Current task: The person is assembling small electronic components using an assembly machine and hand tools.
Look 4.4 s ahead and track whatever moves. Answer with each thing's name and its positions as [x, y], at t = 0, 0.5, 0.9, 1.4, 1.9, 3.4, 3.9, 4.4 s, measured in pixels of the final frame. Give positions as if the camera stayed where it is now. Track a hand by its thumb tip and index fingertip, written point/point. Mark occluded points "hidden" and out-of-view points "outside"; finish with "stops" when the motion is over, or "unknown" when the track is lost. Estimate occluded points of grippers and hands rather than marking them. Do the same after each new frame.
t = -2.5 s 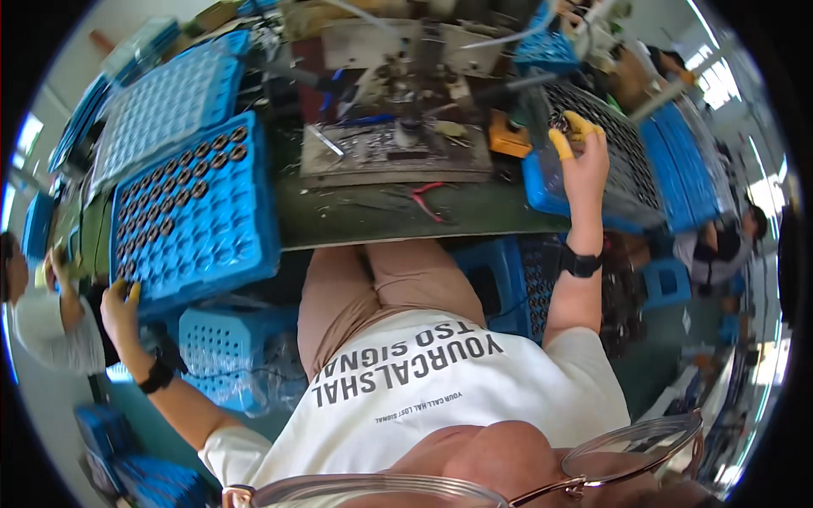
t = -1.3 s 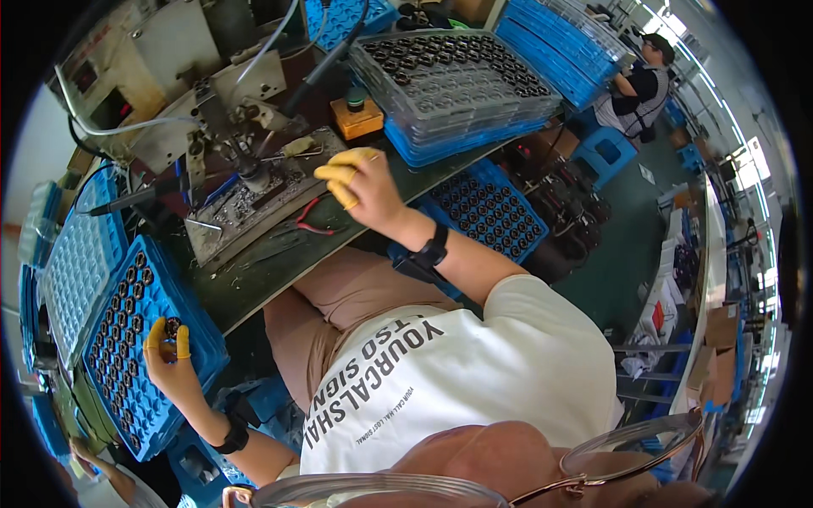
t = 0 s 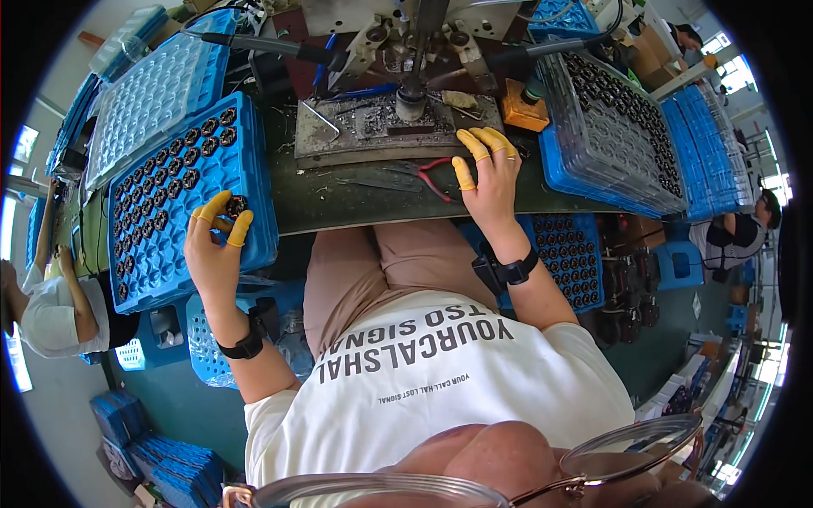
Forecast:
small black ring component with copper coils: [410, 93] [415, 90] [468, 161] [457, 177] [524, 108] [610, 115] hidden hidden
small black ring component with copper coils: [236, 204] [238, 205] [381, 105] [411, 93] stops
small black ring component with copper coils: hidden hidden hidden hidden hidden [203, 206] [234, 207] [233, 209]
left hand: [246, 216]/[226, 192] [247, 214]/[228, 192] [382, 120]/[369, 87] [421, 111]/[413, 80] [391, 143]/[365, 87] [213, 221]/[196, 193] [247, 214]/[226, 193] [248, 216]/[226, 197]
right hand: [456, 160]/[464, 134] [406, 107]/[422, 78] [457, 174]/[477, 148] [448, 191]/[463, 163] [516, 108]/[534, 94] [603, 120]/[610, 102] [612, 120]/[616, 103] [612, 120]/[617, 106]

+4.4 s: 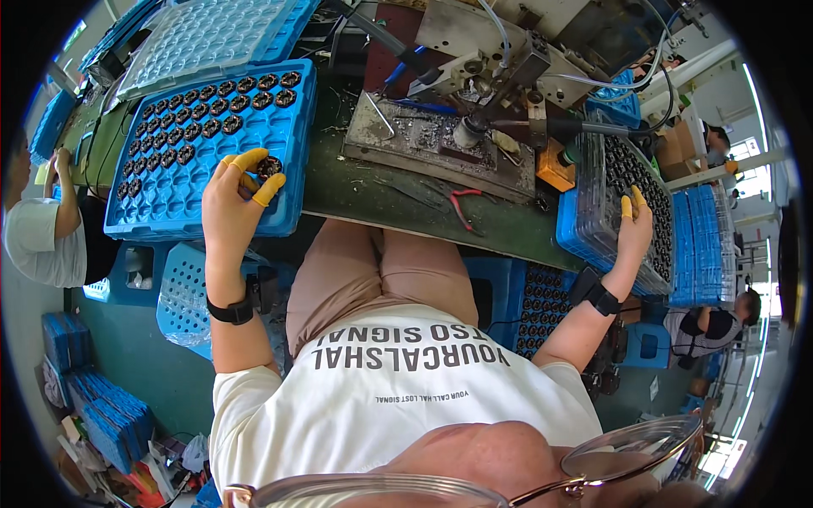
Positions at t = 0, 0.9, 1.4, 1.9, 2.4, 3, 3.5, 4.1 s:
small black ring component with copper coils: [476, 122] [476, 122] [490, 117] [538, 199] [538, 182] [550, 162] [621, 173] [629, 183]
small black ring component with copper coils: [268, 168] [269, 168] [269, 166] [474, 122] stops
small black ring component with copper coils: hidden hidden hidden hidden hidden hidden [124, 196] [200, 156]
left hand: [278, 180]/[264, 154] [279, 179]/[265, 154] [276, 175]/[264, 150] [473, 135]/[470, 104] [475, 137]/[470, 107] [226, 156]/[219, 139] [134, 190]/[124, 184] [210, 167]/[198, 136]
right hand: [627, 198]/[635, 187] [636, 197]/[641, 188] [474, 130]/[497, 107] [518, 205]/[543, 186] [518, 189]/[542, 171] [537, 160]/[560, 158] [606, 174]/[624, 158] [621, 187]/[634, 179]

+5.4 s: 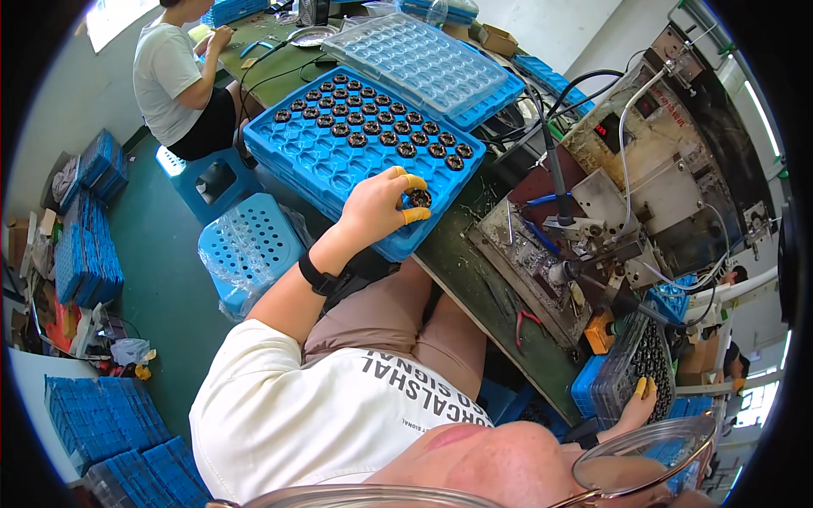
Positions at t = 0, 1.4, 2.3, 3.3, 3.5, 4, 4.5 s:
small black ring component with copper coils: [568, 271] [574, 268] [557, 348] [603, 324] [608, 326] [644, 400] hidden
small black ring component with copper coils: [418, 198] [414, 194] [565, 265] stops
small black ring component with copper coils: hidden hidden hidden hidden [275, 111] [286, 110] [400, 159]
left hand: [426, 216]/[423, 188] [412, 210]/[415, 181] [560, 276]/[568, 253] [316, 121]/[317, 107] [281, 116]/[281, 101] [290, 111]/[291, 95] [394, 173]/[403, 142]
right hand: [644, 387]/[651, 378] [553, 272]/[577, 260] [531, 342]/[556, 336] [595, 321]/[613, 317] [599, 327]/[617, 318] [639, 391]/[648, 393] [642, 394]/[652, 395]

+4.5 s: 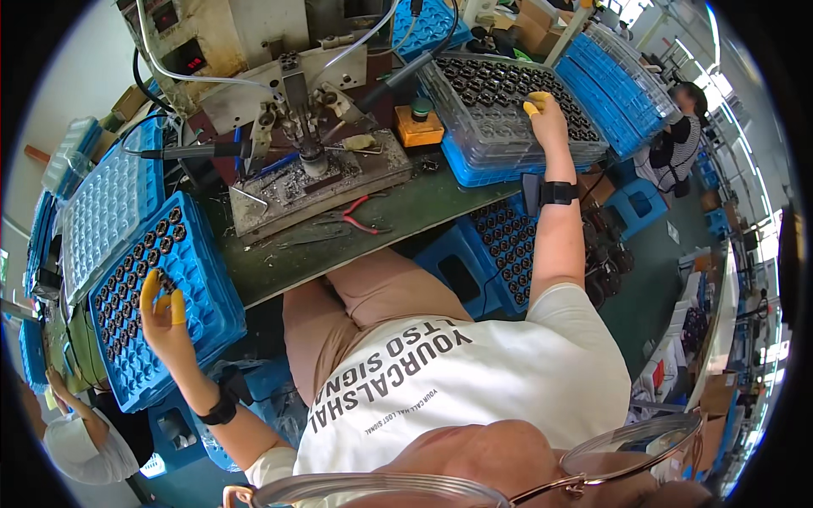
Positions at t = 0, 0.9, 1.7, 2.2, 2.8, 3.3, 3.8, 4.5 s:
small black ring component with copper coils: [311, 151] [311, 151] [311, 151] [311, 151] [403, 163] [388, 199] [384, 202] [411, 132]
small black ring component with copper coils: [165, 284] [184, 286] [187, 289] [189, 287] [200, 252] [297, 157] [313, 152] [311, 152]
left hand: [176, 294]/[152, 276] [192, 296]/[173, 279] [195, 297]/[175, 280] [202, 291]/[180, 276] [223, 250]/[197, 234] [324, 156]/[308, 138] [332, 156]/[311, 139] [191, 273]/[177, 254]
right hand: [526, 103]/[534, 92] [528, 108]/[527, 103] [528, 105]/[526, 99] [381, 150]/[381, 129] [393, 178]/[403, 150] [383, 211]/[389, 185] [380, 218]/[385, 189] [405, 138]/[415, 115]

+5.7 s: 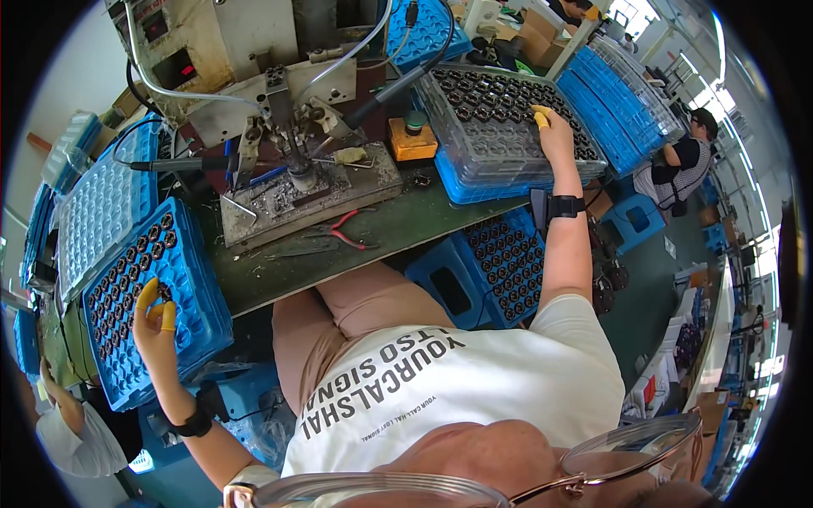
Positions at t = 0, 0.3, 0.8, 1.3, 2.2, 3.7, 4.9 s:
small black ring component with copper coils: [299, 166] [299, 166] [299, 166] [299, 166] [299, 166] [380, 162] [432, 140]
small black ring component with copper coils: [163, 292] [182, 279] [195, 287] [196, 288] [198, 287] [299, 165] [293, 169]
left hand: [170, 305]/[153, 281] [193, 291]/[174, 268] [207, 294]/[188, 276] [207, 294]/[189, 277] [208, 293]/[189, 276] [310, 177]/[294, 155] [141, 308]/[132, 301]
right hand: [541, 119]/[535, 106] [542, 117]/[537, 109] [544, 117]/[540, 109] [543, 116]/[541, 109] [543, 106]/[541, 97] [378, 181]/[385, 149] [436, 151]/[438, 121]

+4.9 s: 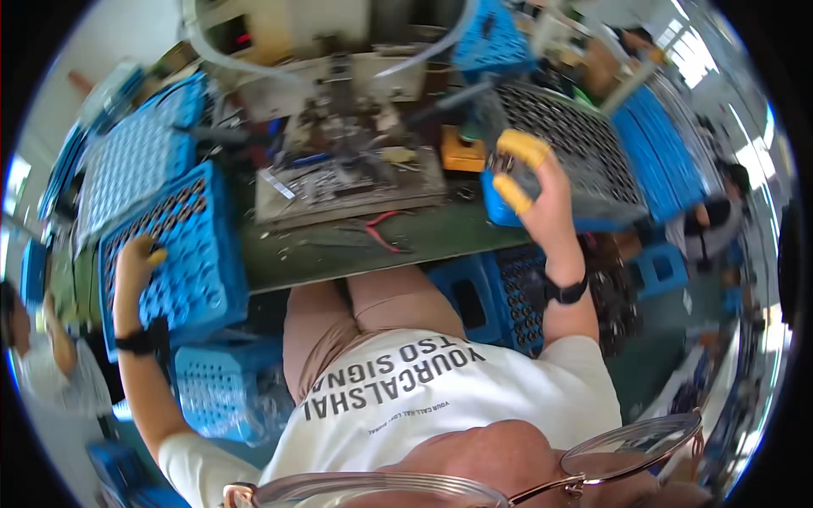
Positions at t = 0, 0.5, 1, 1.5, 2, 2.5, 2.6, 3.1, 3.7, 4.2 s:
small black ring component with copper coils: [504, 163] [614, 171] hidden hidden hidden hidden hidden hidden hidden hidden
small black ring component with copper coils: [346, 152] [346, 152] [346, 152] [346, 152] [346, 152] [346, 152] [346, 152] [403, 145] [464, 173] [466, 173]
small black ring component with copper coils: hidden [163, 231] [233, 235] [238, 239] [240, 241] [242, 242] [239, 242] [258, 212] [369, 150] [370, 150]
left hand: [165, 249]/[158, 240] [168, 239]/[161, 220] [238, 249]/[229, 225] [248, 249]/[234, 227] [249, 250]/[235, 227] [251, 252]/[236, 227] [249, 252]/[233, 229] [273, 225]/[256, 196] [377, 161]/[367, 135] [381, 160]/[362, 136]
right hand: [504, 174]/[513, 144] [608, 169]/[610, 159] [610, 167]/[611, 158] [615, 167]/[616, 156] [618, 166]/[619, 156] [535, 173]/[531, 159] [451, 185]/[450, 167] [401, 157]/[415, 127] [457, 184]/[475, 161] [459, 184]/[477, 160]

